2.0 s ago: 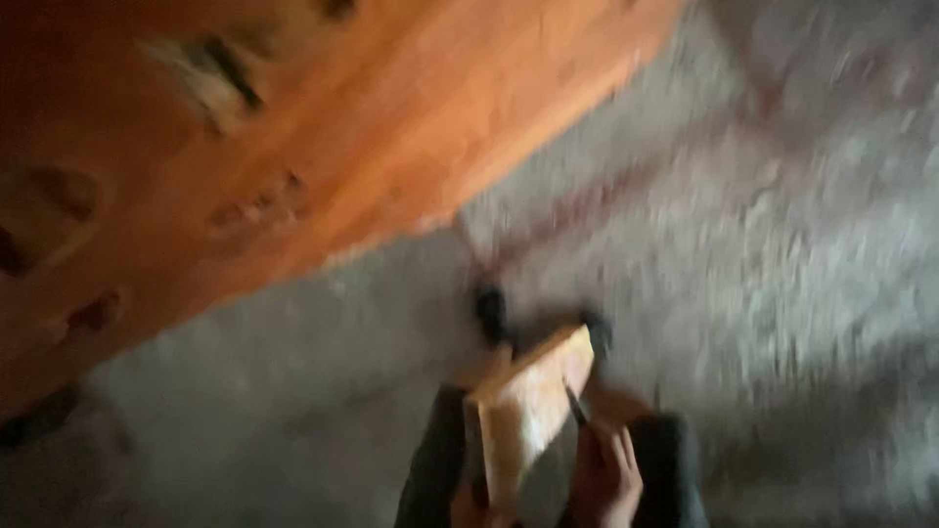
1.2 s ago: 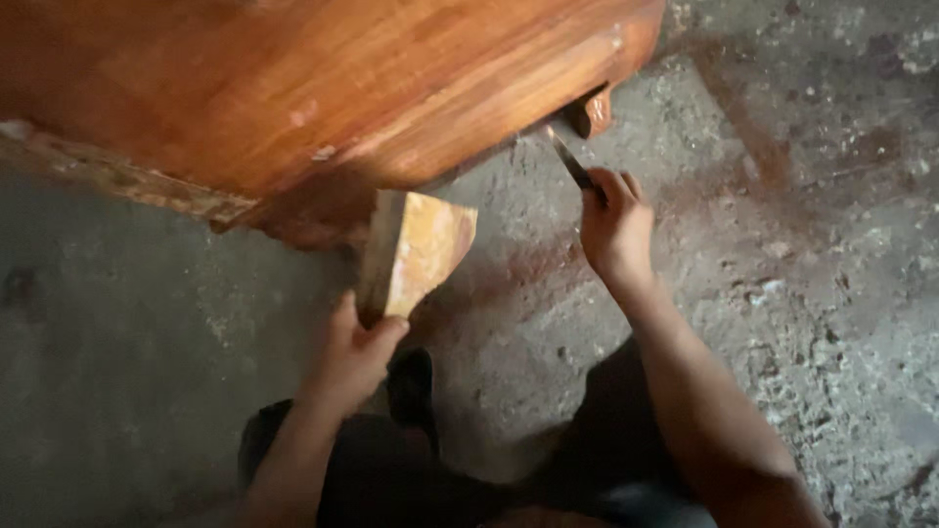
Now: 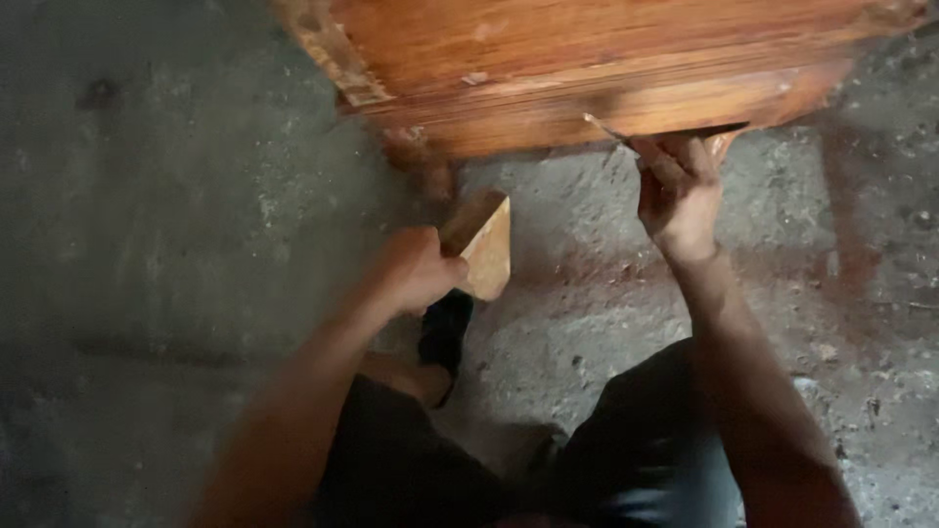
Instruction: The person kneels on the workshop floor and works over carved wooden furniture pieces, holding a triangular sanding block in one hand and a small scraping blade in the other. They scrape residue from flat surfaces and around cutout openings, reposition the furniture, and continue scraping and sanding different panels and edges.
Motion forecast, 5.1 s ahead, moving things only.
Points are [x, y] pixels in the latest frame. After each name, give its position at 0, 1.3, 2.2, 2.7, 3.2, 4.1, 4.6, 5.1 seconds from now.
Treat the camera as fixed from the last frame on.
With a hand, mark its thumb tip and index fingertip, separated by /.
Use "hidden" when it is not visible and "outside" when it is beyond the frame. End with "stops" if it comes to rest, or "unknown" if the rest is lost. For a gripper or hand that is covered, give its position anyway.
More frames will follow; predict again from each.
triangular wooden block with handle: [478, 245] [506, 219] [501, 221] [501, 221] [491, 228] [486, 218] stops
small scraping blade with black handle: [621, 138] [595, 88] [587, 82] [582, 89] [567, 93] [557, 85] [539, 90] [531, 91]
left hand: [460, 262]/[436, 268] [477, 242]/[464, 239] [478, 238]/[467, 236] [477, 233]/[471, 232] [470, 236]/[465, 237] [464, 234]/[466, 230] [467, 232]/[467, 228] [462, 236]/[461, 235]
right hand: [648, 159]/[635, 138] [625, 105]/[589, 85] [609, 104]/[581, 83] [602, 97]/[565, 83] [585, 110]/[557, 89] [589, 102]/[551, 81] [568, 102]/[533, 86] [567, 108]/[529, 89]

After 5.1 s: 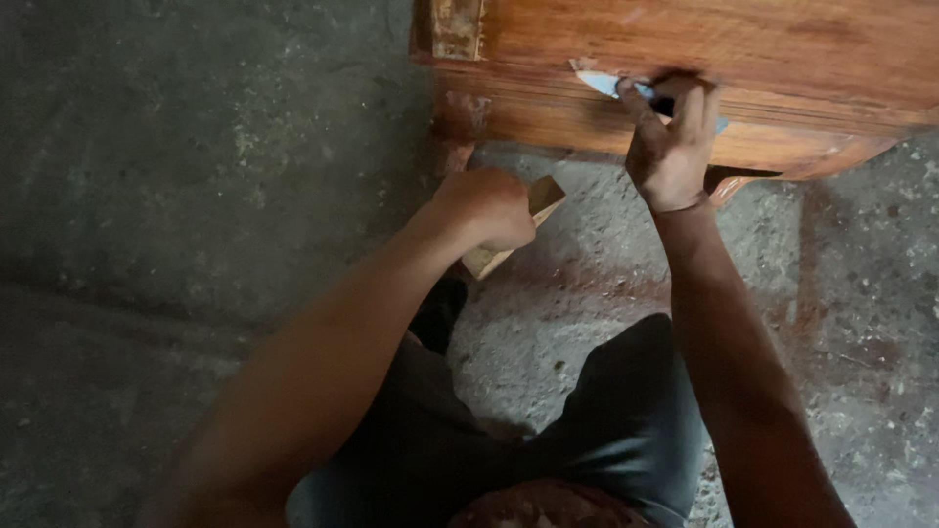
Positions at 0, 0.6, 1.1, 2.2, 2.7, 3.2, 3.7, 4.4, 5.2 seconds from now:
triangular wooden block with handle: [537, 210] [539, 211] [536, 213] [640, 164] [701, 150] [726, 118] [757, 81] [760, 95] [612, 175]
small scraping blade with black handle: [624, 88] [608, 84] [593, 79] [733, 275] [699, 225] [743, 240] [800, 256] [777, 238] outside
left hand: [514, 224]/[504, 222] [516, 223]/[506, 221] [514, 225]/[503, 224] [565, 215]/[553, 185] [610, 263]/[598, 217] [591, 240]/[606, 195] [611, 220]/[603, 179] [620, 222]/[618, 182] [596, 197]/[558, 142]
right hand: [654, 116]/[626, 86] [633, 102]/[604, 80] [624, 105]/[596, 74] [736, 309]/[745, 283] [666, 260]/[704, 242] [729, 264]/[725, 263] [787, 293]/[798, 283] [776, 273]/[804, 240] outside

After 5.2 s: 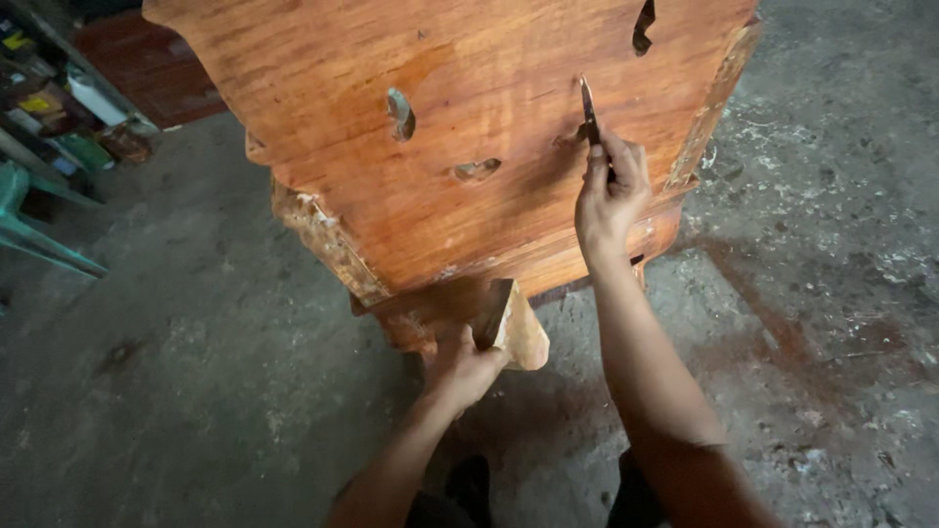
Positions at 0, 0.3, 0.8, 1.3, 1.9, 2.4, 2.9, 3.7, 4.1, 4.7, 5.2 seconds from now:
triangular wooden block with handle: [514, 326] [520, 315] [525, 317] [532, 311] [525, 315] [526, 319] [530, 317] [524, 317] [522, 317] [513, 319] [504, 326]
small scraping blade with black handle: [590, 114] [593, 106] [587, 106] [594, 104] [572, 119] [536, 131] [538, 126] [542, 127] [537, 130] [564, 172] [518, 181]
left hand: [507, 344]/[473, 322] [504, 342]/[478, 325] [498, 342]/[479, 328] [502, 341]/[488, 326] [499, 344]/[484, 331] [506, 345]/[484, 328] [504, 342]/[491, 321] [503, 337]/[484, 323] [501, 340]/[486, 327] [488, 344]/[475, 336] [478, 349]/[464, 342]
right hand: [597, 148]/[598, 130] [594, 134]/[606, 108] [591, 140]/[597, 113] [602, 136]/[602, 110] [580, 147]/[577, 125] [544, 162]/[545, 135] [558, 158]/[554, 129] [559, 156]/[554, 132] [559, 166]/[551, 134] [575, 193]/[574, 176] [534, 208]/[533, 186]

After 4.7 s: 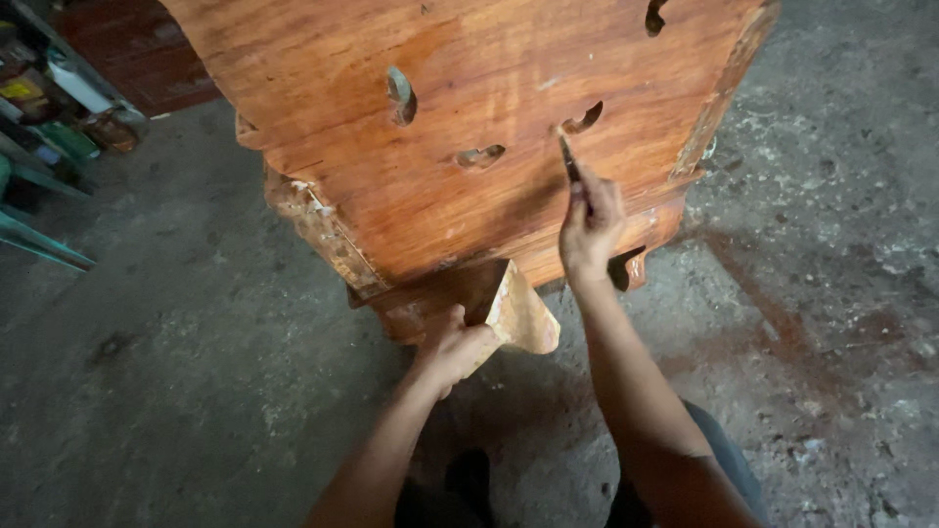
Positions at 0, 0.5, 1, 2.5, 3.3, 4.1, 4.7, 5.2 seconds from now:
triangular wooden block with handle: [516, 311] [507, 318] [507, 310] [516, 314] [518, 318] [534, 249] stops
small scraping blade with black handle: [569, 161] [522, 171] [529, 165] [523, 165] [540, 163] [613, 272] [603, 296] [578, 285]
left hand: [491, 336]/[478, 328] [480, 340]/[466, 334] [484, 333]/[474, 323] [490, 338]/[479, 326] [489, 338]/[471, 322] [515, 327]/[512, 317] [498, 326]/[504, 321] [503, 328]/[505, 322]
right hand: [581, 183]/[579, 165] [539, 198]/[538, 175] [552, 196]/[547, 169] [544, 186]/[542, 164] [558, 202]/[547, 165] [618, 314]/[625, 286] [604, 316]/[599, 312] [586, 294]/[589, 316]

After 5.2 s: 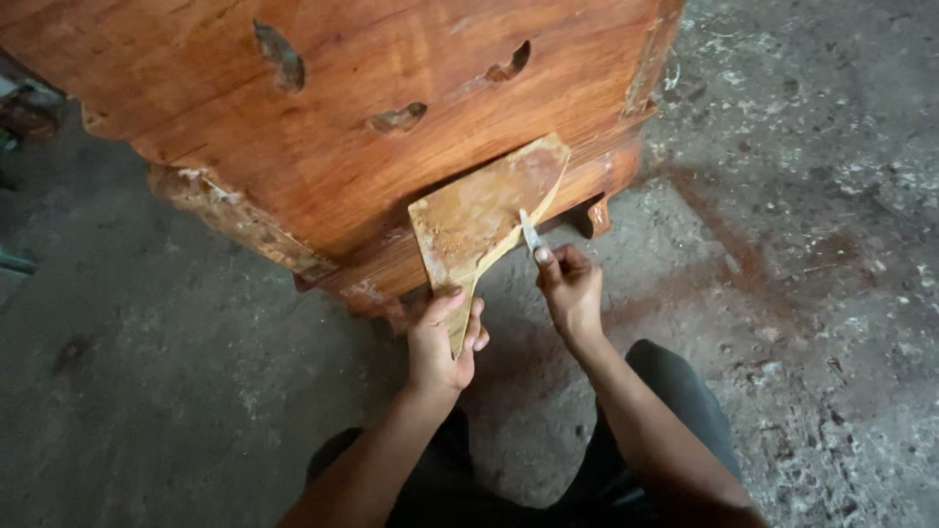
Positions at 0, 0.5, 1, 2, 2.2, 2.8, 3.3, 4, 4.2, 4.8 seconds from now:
triangular wooden block with handle: [478, 216] [460, 245] [470, 248] [495, 230] [509, 234] [504, 229] [512, 228] [498, 228] [500, 227] [490, 227]
small scraping blade with black handle: [533, 241] [608, 234] [544, 112] [564, 95] [575, 95] [592, 80] [569, 71] [565, 75] [567, 65] [567, 83]
left hand: [456, 295]/[459, 288] [432, 308]/[437, 306] [451, 303]/[439, 295] [482, 283]/[474, 278] [493, 286]/[491, 277] [494, 282]/[488, 283] [498, 286]/[495, 267] [484, 283]/[474, 275] [486, 283]/[478, 271] [475, 283]/[463, 277]
right hand: [540, 250]/[546, 271] [616, 260]/[611, 250] [571, 161]/[560, 129] [590, 121]/[584, 110] [588, 107]/[595, 109] [618, 87]/[620, 98] [603, 74]/[602, 76] [599, 74]/[602, 79] [606, 65]/[609, 72] [588, 105]/[587, 98]

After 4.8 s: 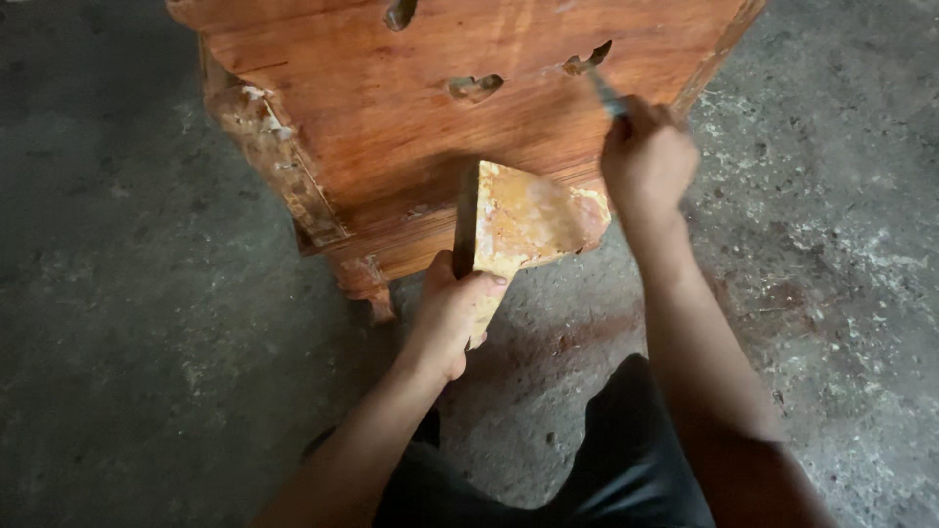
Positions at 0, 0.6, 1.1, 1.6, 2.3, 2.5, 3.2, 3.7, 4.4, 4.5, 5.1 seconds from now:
triangular wooden block with handle: [521, 221] [513, 220] [501, 222] [499, 219] [509, 217] [507, 211] [507, 212] [498, 207] [506, 208] stops
small scraping blade with black handle: [607, 97] [615, 99] [581, 101] [582, 259] [589, 269] [576, 277] [548, 23] outside outside outside outside
left hand: [497, 276]/[483, 269] [489, 279]/[473, 269] [471, 280]/[455, 267] [462, 296]/[443, 280] [475, 295]/[454, 279] [476, 291]/[453, 277] [489, 266]/[477, 260] [487, 262]/[472, 245] stops
right hand: [623, 122]/[624, 115] [651, 108]/[643, 100] [592, 123]/[590, 113] [603, 280]/[603, 261] [602, 291]/[608, 272] [588, 298]/[594, 277] [579, 69]/[579, 49] outside outside outside outside

